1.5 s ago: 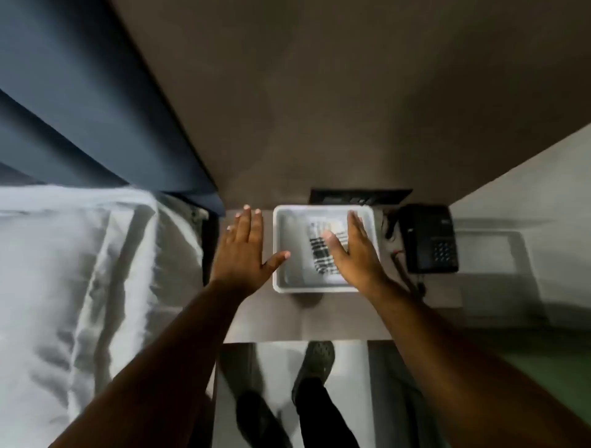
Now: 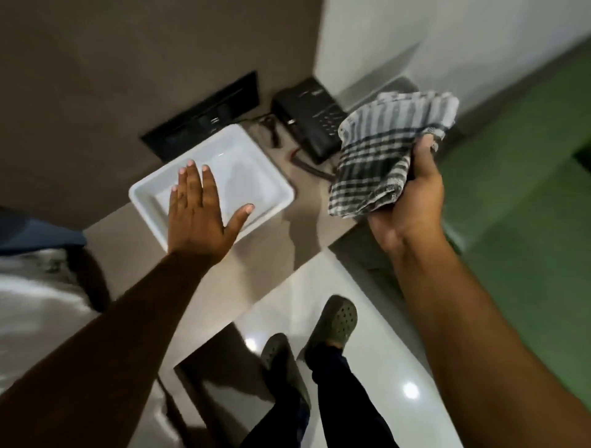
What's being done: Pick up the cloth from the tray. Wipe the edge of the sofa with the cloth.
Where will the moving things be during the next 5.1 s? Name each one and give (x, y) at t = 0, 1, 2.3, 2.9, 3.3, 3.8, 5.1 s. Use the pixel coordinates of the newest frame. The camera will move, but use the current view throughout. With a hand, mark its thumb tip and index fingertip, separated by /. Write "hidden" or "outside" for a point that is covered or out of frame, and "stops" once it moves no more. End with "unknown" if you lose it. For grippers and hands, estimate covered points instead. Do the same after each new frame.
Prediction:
black and white checkered cloth: (388, 152) outside outside outside outside outside outside
left hand: (247, 204)/(205, 168) outside outside outside outside outside outside
right hand: (419, 139)/(381, 133) outside outside outside outside outside outside

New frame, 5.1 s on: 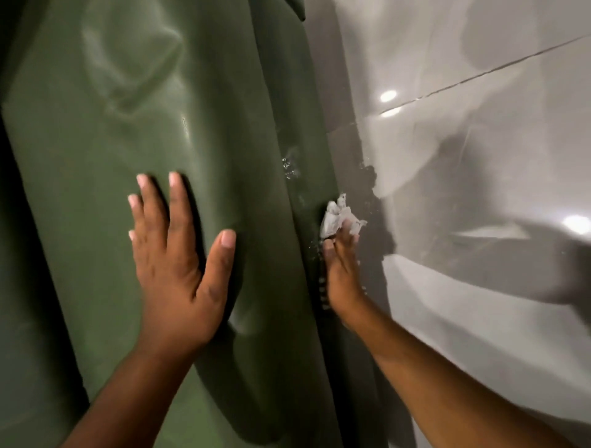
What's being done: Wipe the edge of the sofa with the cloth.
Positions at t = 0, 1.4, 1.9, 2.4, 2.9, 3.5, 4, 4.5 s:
black and white checkered cloth: (334, 231) (330, 145) (321, 198) (357, 349) (342, 255) (339, 315) (365, 334) (345, 294)
left hand: (228, 229)/(171, 169) (246, 224)/(177, 171) (260, 266)/(186, 205) (275, 386)/(210, 335) (277, 387)/(207, 344) (279, 388)/(208, 346) (277, 386)/(206, 346) (282, 385)/(213, 339)
right hand: (327, 242)/(343, 215) (320, 155)/(322, 153) (327, 199)/(332, 187) (352, 352)/(364, 325) (337, 267)/(339, 244) (324, 334)/(336, 299) (357, 343)/(357, 329) (342, 309)/(353, 277)

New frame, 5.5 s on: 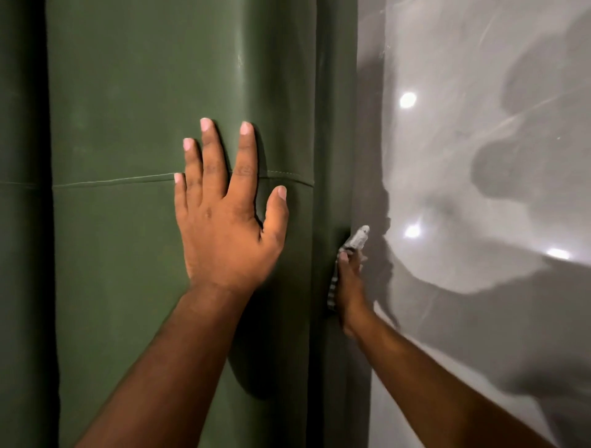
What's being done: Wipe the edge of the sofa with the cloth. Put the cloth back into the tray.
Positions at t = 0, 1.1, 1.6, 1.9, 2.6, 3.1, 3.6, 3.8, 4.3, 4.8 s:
black and white checkered cloth: (345, 254) outside outside outside outside hidden hidden hidden hidden hidden
left hand: (278, 187)/(240, 127) outside outside outside outside unknown
right hand: (337, 252)/(347, 246) (322, 19)/outside outside outside outside unknown

